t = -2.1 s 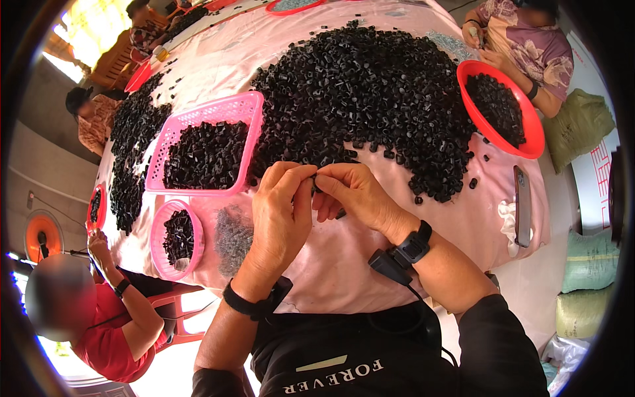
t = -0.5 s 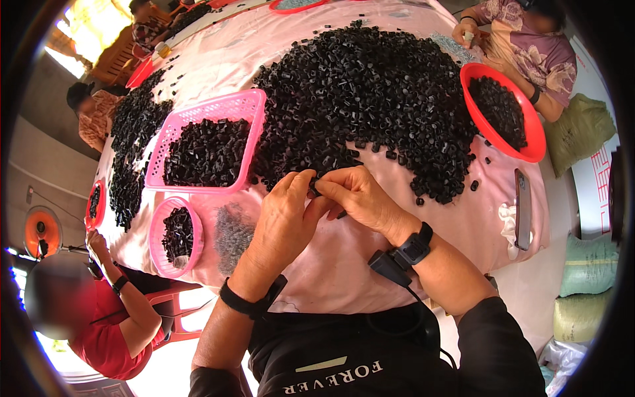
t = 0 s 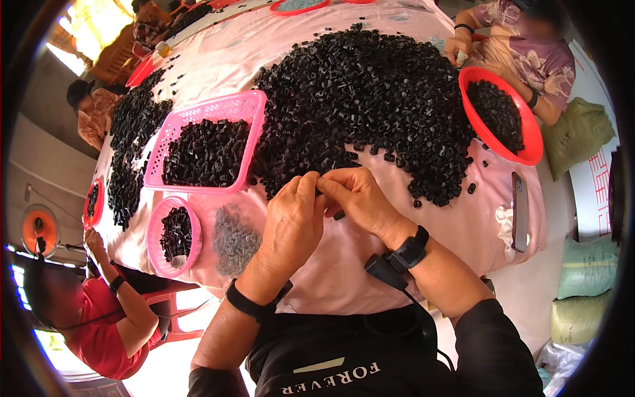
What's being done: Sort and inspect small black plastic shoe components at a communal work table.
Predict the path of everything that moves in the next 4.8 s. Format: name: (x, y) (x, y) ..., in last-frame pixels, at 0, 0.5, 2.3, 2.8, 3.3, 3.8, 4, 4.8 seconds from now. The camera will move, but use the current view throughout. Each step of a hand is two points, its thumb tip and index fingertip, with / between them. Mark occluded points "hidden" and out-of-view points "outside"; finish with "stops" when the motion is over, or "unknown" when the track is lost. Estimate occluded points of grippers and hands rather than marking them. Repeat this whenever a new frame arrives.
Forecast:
small black plastic piece: hidden hidden (309, 196) (309, 192) (313, 189) (315, 184) (316, 183) (328, 161)
left hand: (320, 197)/(318, 175) (301, 191)/(309, 182) (284, 205)/(285, 201) (303, 188)/(308, 183) (303, 184)/(306, 179) (307, 180)/(309, 177) (306, 181)/(307, 178) (321, 207)/(324, 200)
right hand: (318, 178)/(314, 197) (337, 152)/(329, 163) (314, 199)/(309, 193) (312, 196)/(308, 192) (313, 191)/(309, 188) (315, 187)/(311, 184) (316, 187)/(311, 185) (329, 164)/(327, 163)

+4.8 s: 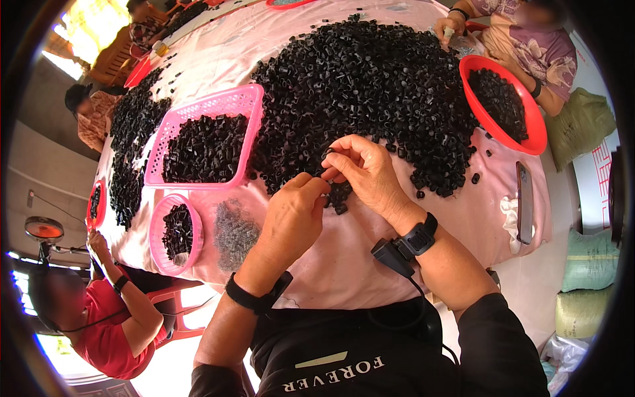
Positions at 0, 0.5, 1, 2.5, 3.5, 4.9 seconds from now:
small black plastic piece: (327, 153) (328, 152) (327, 155) (316, 174) (317, 170) hidden
left hand: (322, 200)/(325, 192) (323, 211)/(326, 200) (321, 215)/(325, 205) (320, 186)/(317, 156) (317, 183)/(314, 155) (321, 203)/(330, 192)
right hand: (328, 156)/(327, 155) (329, 156)/(327, 154) (327, 160)/(327, 157) (319, 170)/(312, 174) (321, 166)/(313, 182) (339, 141)/(331, 150)

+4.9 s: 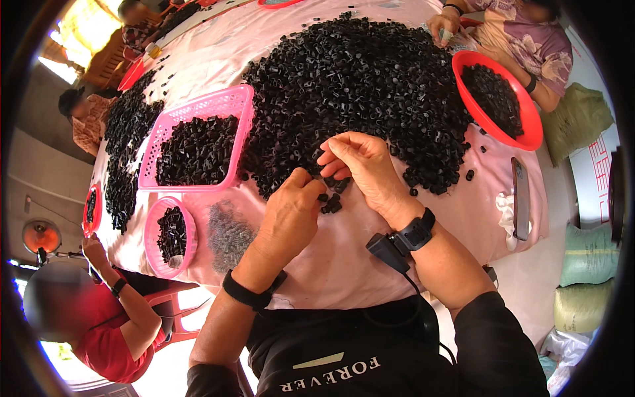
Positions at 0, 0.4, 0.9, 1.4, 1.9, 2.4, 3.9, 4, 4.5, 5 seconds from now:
left hand: (314, 203)/(322, 191) (325, 209)/(332, 194) (313, 207)/(316, 192) (314, 179)/(326, 154) (294, 190)/(300, 175) (310, 184)/(316, 169) (328, 216)/(335, 203) (318, 213)/(324, 201) (301, 212)/(306, 198) (305, 208)/(313, 195)
right hand: (330, 140)/(322, 149) (331, 139)/(323, 148) (359, 124)/(345, 129) (340, 133)/(329, 136) (339, 132)/(322, 136) (350, 128)/(325, 125) (358, 134)/(321, 128) (360, 132)/(320, 127) (342, 133)/(324, 145) (332, 142)/(323, 145)

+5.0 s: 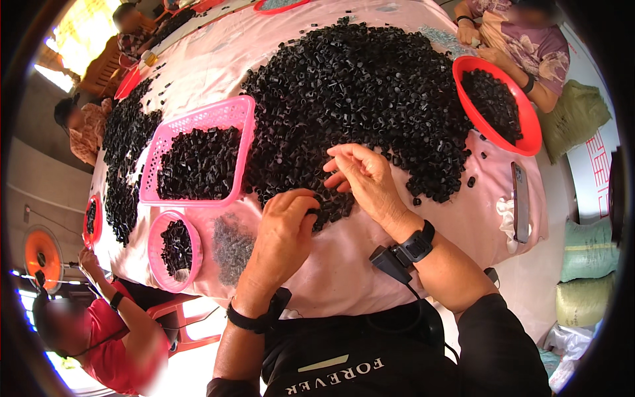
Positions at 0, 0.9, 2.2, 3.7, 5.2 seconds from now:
small black plastic piece: hidden (316, 182) (319, 177) (322, 181) (313, 197)
left hand: (311, 220)/(319, 207) (304, 195)/(306, 186) (301, 209)/(302, 199) (262, 225)/(267, 214) (276, 226)/(282, 213)
right hand: (336, 154)/(327, 156) (316, 188)/(308, 180) (320, 181)/(313, 177) (321, 183)/(315, 185) (313, 203)/(306, 198)

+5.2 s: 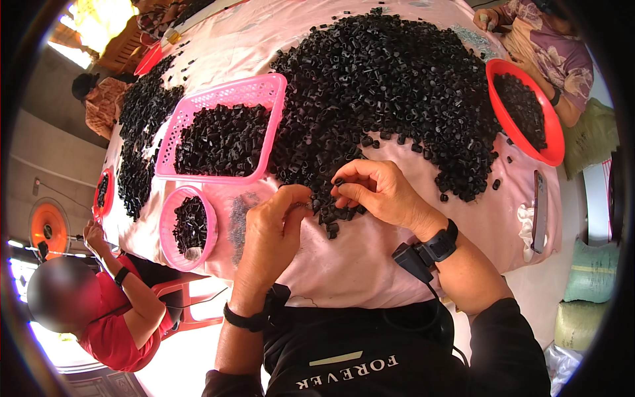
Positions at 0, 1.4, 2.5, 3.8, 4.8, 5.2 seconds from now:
small black plastic piece: (339, 183) (334, 181) (341, 173) (358, 148) (347, 159) (344, 161)
left hand: (298, 209)/(306, 196) (325, 185)/(334, 168) (330, 171)/(336, 165) (339, 190)/(347, 184) (329, 164)/(327, 156) (336, 159)/(336, 155)
right hand: (339, 189)/(332, 184) (337, 186)/(329, 183) (342, 173)/(334, 171) (359, 151)/(352, 146) (349, 163)/(344, 160) (343, 171)/(338, 168)

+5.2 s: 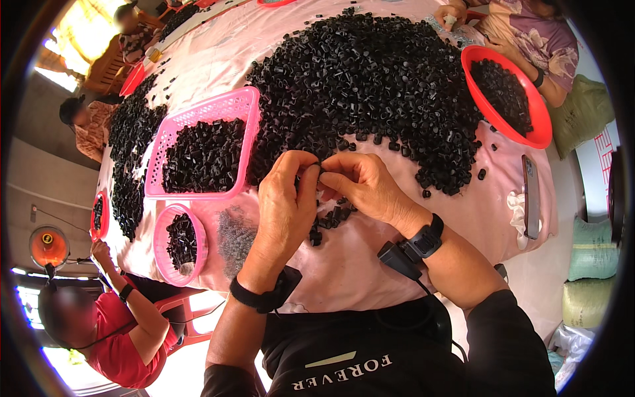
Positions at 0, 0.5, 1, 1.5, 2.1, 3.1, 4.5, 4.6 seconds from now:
small black plastic piece: hidden hidden hidden hidden hidden (340, 143) (327, 163) (327, 163)
left hand: (312, 167)/(311, 162) (312, 176)/(312, 167) (323, 190)/(318, 157) (325, 190)/(322, 165) (298, 178)/(306, 166) (334, 188)/(347, 176) (260, 226)/(261, 222) (258, 225)/(260, 219)
right hand: (320, 178)/(316, 175) (322, 173)/(315, 178) (323, 169)/(317, 178) (322, 171)/(317, 190) (346, 139)/(339, 152) (341, 144)/(335, 143) (328, 166)/(323, 167) (328, 167)/(322, 167)

